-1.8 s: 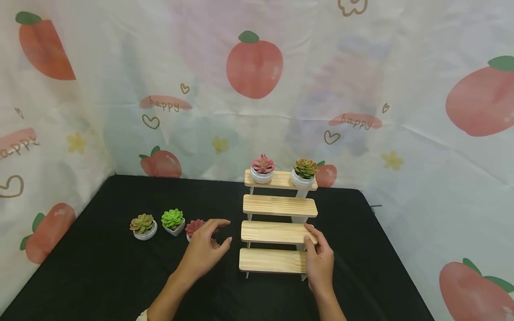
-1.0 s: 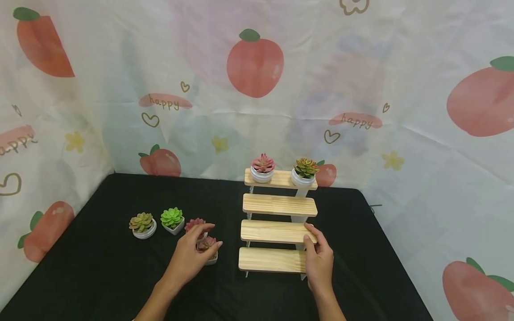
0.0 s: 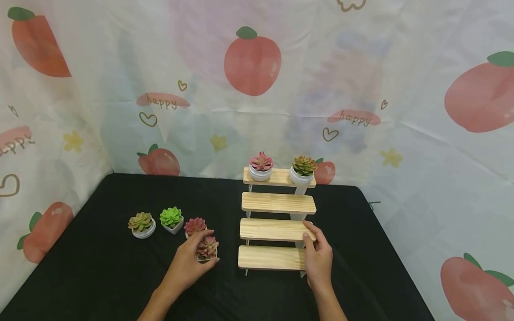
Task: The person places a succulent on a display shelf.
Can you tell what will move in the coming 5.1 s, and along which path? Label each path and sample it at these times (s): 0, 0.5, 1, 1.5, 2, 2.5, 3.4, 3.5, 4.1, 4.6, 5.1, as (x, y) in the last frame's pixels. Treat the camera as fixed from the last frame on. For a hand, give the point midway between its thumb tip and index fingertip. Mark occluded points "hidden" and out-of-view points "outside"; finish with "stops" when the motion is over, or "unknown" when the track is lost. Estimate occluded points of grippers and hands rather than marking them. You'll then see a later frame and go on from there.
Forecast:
pale pink succulent in square white pot: (207, 249) (207, 249) (207, 249) (207, 250) (207, 250) (208, 250) (216, 245) (216, 244) (222, 229) (232, 220) (242, 214)
left hand: (226, 245) (223, 246) (220, 249) (220, 252) (218, 254) (218, 253) (225, 248) (226, 248) (233, 233) (242, 224) (250, 218)

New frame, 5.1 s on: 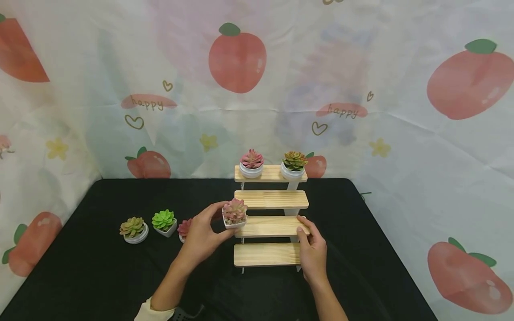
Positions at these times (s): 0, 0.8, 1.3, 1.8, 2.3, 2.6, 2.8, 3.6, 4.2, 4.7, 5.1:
pale pink succulent in square white pot: (234, 213) (246, 202) (247, 196) (249, 190) (253, 190) stops
left hand: (243, 216) (253, 206) (254, 198) (255, 192) (259, 192) (261, 192) (261, 192) (261, 193) (254, 197) (233, 204) (220, 215)

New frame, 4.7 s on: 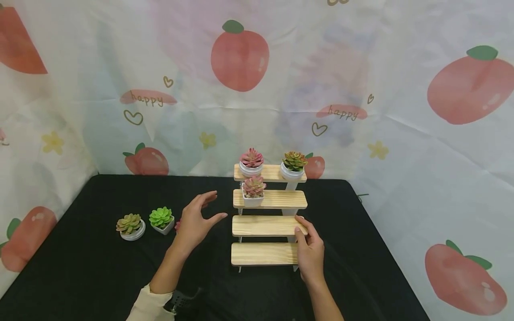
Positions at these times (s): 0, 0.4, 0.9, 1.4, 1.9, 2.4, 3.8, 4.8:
dark red succulent in round white pot: (181, 228) (181, 228) (181, 228) (181, 228) (181, 228) (189, 228) (197, 227) (204, 216)
left hand: (232, 203) (218, 213) (211, 218) (206, 221) (204, 220) (205, 227) (210, 229) (216, 218)

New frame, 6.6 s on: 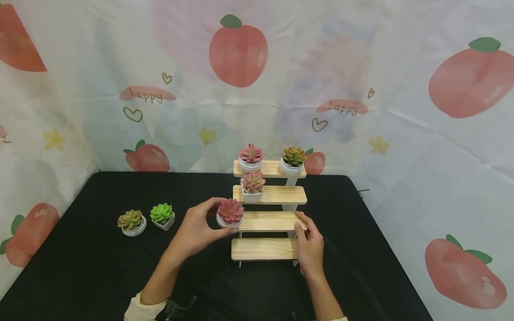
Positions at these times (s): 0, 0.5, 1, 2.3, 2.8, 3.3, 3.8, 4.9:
dark red succulent in round white pot: (230, 214) (245, 218) (258, 221) (279, 209) (284, 206) (286, 202) (290, 200) (293, 192)
left hand: (242, 216) (257, 220) (270, 223) (290, 211) (295, 207) (298, 202) (302, 200) (304, 193)

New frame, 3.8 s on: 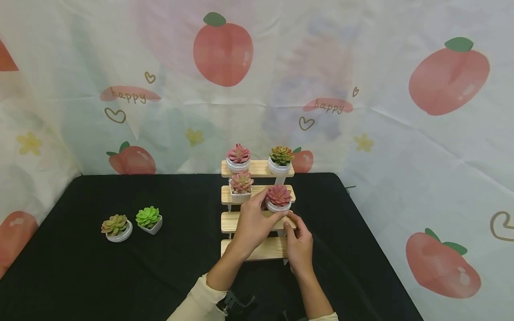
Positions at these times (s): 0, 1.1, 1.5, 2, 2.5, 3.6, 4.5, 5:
left hand: (291, 199) (292, 191) (292, 191) (292, 191) (292, 190) (288, 191) (283, 204) (278, 218)

